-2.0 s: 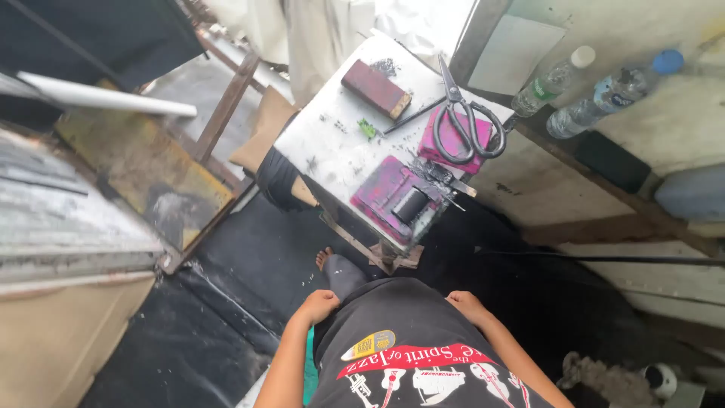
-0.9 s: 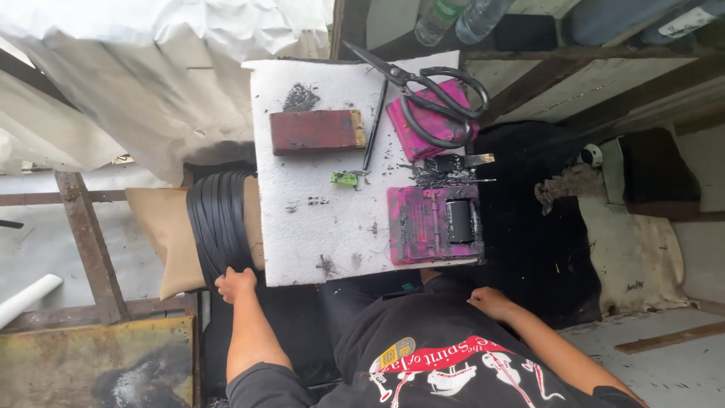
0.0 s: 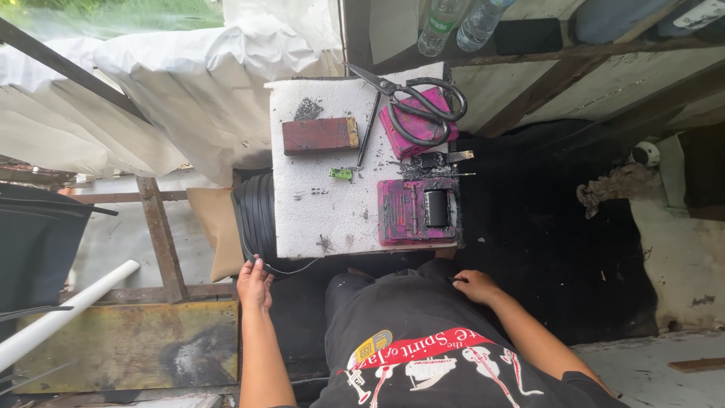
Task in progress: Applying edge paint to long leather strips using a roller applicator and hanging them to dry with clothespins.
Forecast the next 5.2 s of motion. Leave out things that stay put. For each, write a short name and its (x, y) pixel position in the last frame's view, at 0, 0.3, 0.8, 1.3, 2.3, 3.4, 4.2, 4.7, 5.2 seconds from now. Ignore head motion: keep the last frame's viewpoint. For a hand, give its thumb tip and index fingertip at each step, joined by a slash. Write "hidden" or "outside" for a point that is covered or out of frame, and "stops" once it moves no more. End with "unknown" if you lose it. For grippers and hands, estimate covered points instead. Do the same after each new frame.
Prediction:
long black leather strip: (256, 261) (245, 273) (288, 311) (368, 309) (290, 282) (313, 263) (349, 291) (443, 274) (372, 298)
left hand: (260, 259)/(257, 255) (243, 270)/(240, 267) (286, 315)/(281, 301) (397, 324)/(393, 310) (245, 286)/(247, 270) (225, 259)/(238, 245) (442, 297)/(445, 279) (416, 286)/(420, 269) (347, 312)/(350, 304)
right hand: (455, 282)/(454, 279) (450, 276)/(450, 271) (491, 245)/(489, 249) (452, 327)/(435, 326) (558, 276)/(545, 267) (596, 298)/(587, 281) (496, 293)/(477, 260) (527, 278)/(510, 249) (525, 247)/(516, 244)

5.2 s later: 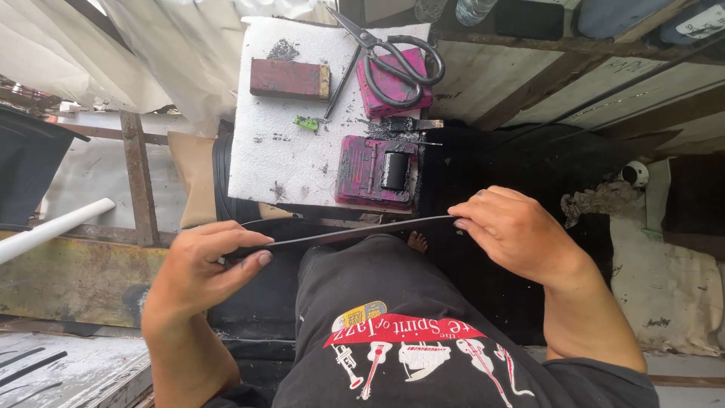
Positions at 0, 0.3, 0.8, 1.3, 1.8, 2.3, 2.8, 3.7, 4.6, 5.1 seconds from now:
long black leather strip: (294, 241) (284, 208) (303, 194) (300, 181) (284, 174) (245, 152) (238, 152) (259, 160) stops
left hand: (267, 252)/(272, 245) (253, 218)/(258, 212) (270, 192)/(274, 188) (264, 174)/(268, 172) (243, 165)/(246, 162) (196, 147)/(194, 146) (206, 159)/(207, 150) (369, 168)/(373, 168) (375, 169)/(377, 169) (373, 171)/(380, 170)
right hand: (458, 217)/(450, 213) (447, 193)/(442, 196) (422, 167)/(424, 164) (395, 167)/(402, 163) (398, 167)/(404, 170) (398, 164)/(390, 157) (391, 165)/(385, 170) (393, 167)/(389, 175) (423, 165)/(424, 180) (471, 173)/(468, 186)

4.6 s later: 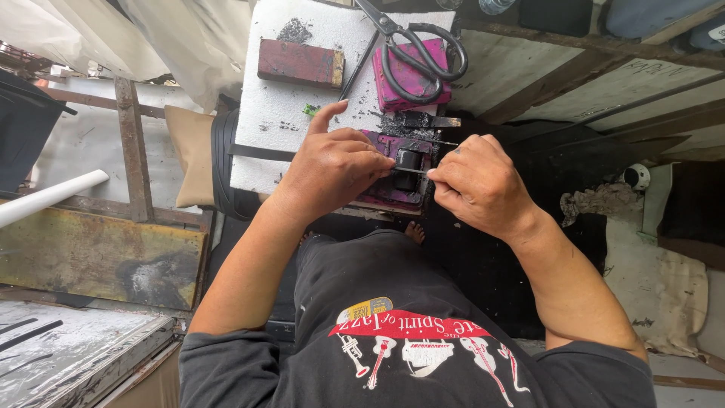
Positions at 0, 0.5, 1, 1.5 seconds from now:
long black leather strip: (266, 154) (267, 155) (277, 156) (398, 170)
right hand: (437, 168)/(436, 183) (486, 177)/(481, 191) (546, 187)/(539, 198) (606, 205)/(601, 211)

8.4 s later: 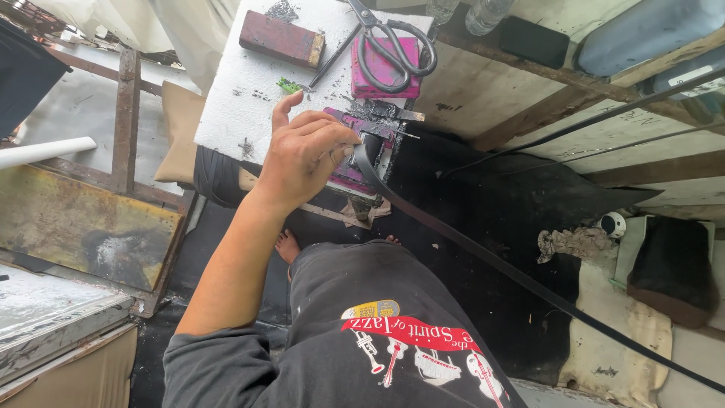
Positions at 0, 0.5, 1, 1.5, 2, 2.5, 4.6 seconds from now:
long black leather strip: (521, 278) (553, 289) (561, 302) (571, 304) (627, 337) outside outside
left hand: (353, 146)/(355, 144) (380, 146)/(380, 146) (516, 154)/(503, 146) outside outside outside outside

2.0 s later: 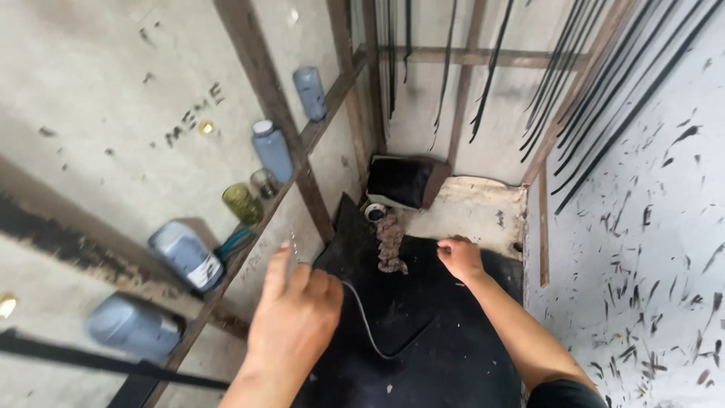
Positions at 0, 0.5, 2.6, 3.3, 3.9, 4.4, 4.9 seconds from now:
long black leather strip: (387, 356) (391, 288) (529, 17) outside outside outside outside
left hand: (318, 290)/(326, 293) (399, 227)/(398, 234) (400, 148)/(399, 139) outside unknown
right hand: (440, 250)/(437, 247) (408, 232)/(412, 230) outside outside outside outside outside

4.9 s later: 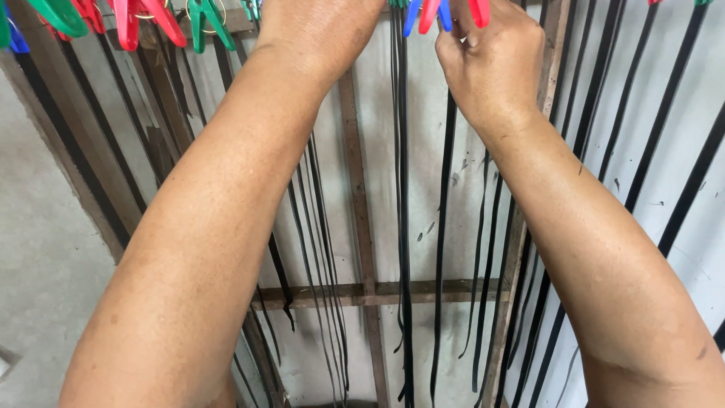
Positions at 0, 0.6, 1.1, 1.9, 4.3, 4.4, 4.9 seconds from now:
long black leather strip: (441, 227) (429, 228) (431, 219) (420, 222) hidden hidden hidden
left hand: (262, 159)/(268, 145) (327, 36)/(366, 2) unknown
right hand: (459, 32)/(463, 39) (444, 26)/(450, 37) (435, 29)/(428, 17) (432, 43)/(428, 22) outside outside outside

